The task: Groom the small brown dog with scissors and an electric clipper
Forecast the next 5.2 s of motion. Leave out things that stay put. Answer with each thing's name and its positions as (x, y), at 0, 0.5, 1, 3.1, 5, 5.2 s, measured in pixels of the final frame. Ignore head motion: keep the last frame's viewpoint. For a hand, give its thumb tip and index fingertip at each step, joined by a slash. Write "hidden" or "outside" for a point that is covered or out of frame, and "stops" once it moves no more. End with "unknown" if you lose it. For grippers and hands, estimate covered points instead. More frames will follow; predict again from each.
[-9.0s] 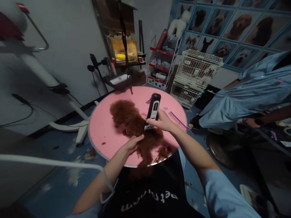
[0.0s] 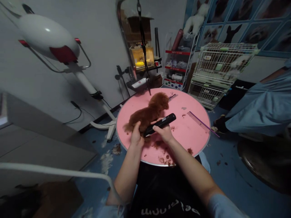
black electric clipper: (160, 124) (154, 122) (156, 126) (174, 126) (175, 145) (166, 143)
right hand: (154, 126)/(157, 121) (149, 129)/(151, 123) (151, 131)/(154, 128) (165, 126)/(168, 124) (170, 142)/(170, 140) (160, 141)/(162, 138)

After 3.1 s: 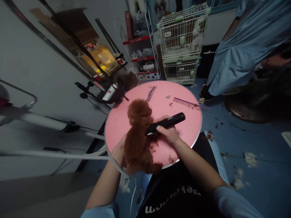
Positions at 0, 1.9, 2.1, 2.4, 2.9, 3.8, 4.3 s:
black electric clipper: (165, 124) (175, 140) (166, 142) (175, 142) (176, 133) (162, 138) (162, 139)
right hand: (157, 129)/(159, 124) (169, 140)/(168, 137) (160, 144)/(161, 139) (169, 143)/(169, 138) (171, 134)/(171, 131) (159, 139)/(159, 133) (159, 138)/(158, 138)

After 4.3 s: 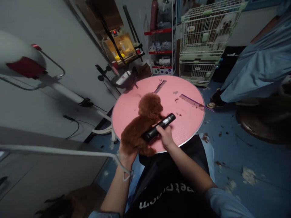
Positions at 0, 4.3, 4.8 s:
black electric clipper: (159, 127) (154, 142) (160, 140)
right hand: (156, 126)/(156, 126) (146, 144)/(152, 137) (148, 139)/(153, 133)

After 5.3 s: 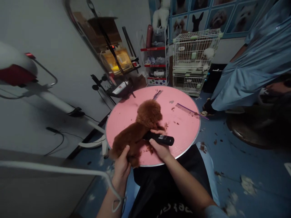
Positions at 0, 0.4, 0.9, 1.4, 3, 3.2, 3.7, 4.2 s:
black electric clipper: (159, 139) (159, 136) (177, 133) (166, 119) (166, 122) (169, 134) (165, 121) (160, 127)
small brown dog: (138, 131) (136, 131) (137, 131) (137, 128) hidden (144, 123) stops
left hand: (129, 145)/(125, 141) (130, 144)/(125, 139) (143, 147)/(144, 148) (149, 129)/(150, 137) unknown
right hand: (153, 141)/(158, 136) (152, 137)/(157, 132) (174, 133)/(176, 130) (161, 120)/(163, 116) (161, 128)/(161, 123) (165, 139)/(164, 133) (162, 126)/(162, 121) (158, 133)/(161, 130)

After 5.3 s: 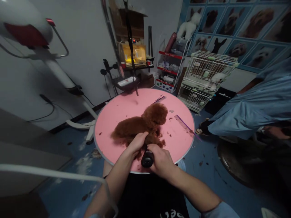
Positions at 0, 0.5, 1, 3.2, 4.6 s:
black electric clipper: (148, 157) (145, 164) (159, 142) (170, 129) (167, 137)
left hand: (151, 133)/(152, 138) (152, 133)/(155, 139) (152, 134)/(150, 142) (142, 134)/(145, 139) (149, 136)/(150, 137)
right hand: (149, 157)/(146, 148) (147, 162)/(143, 153) (153, 151)/(152, 145) (167, 126)/(167, 128) (154, 141)/(160, 134)

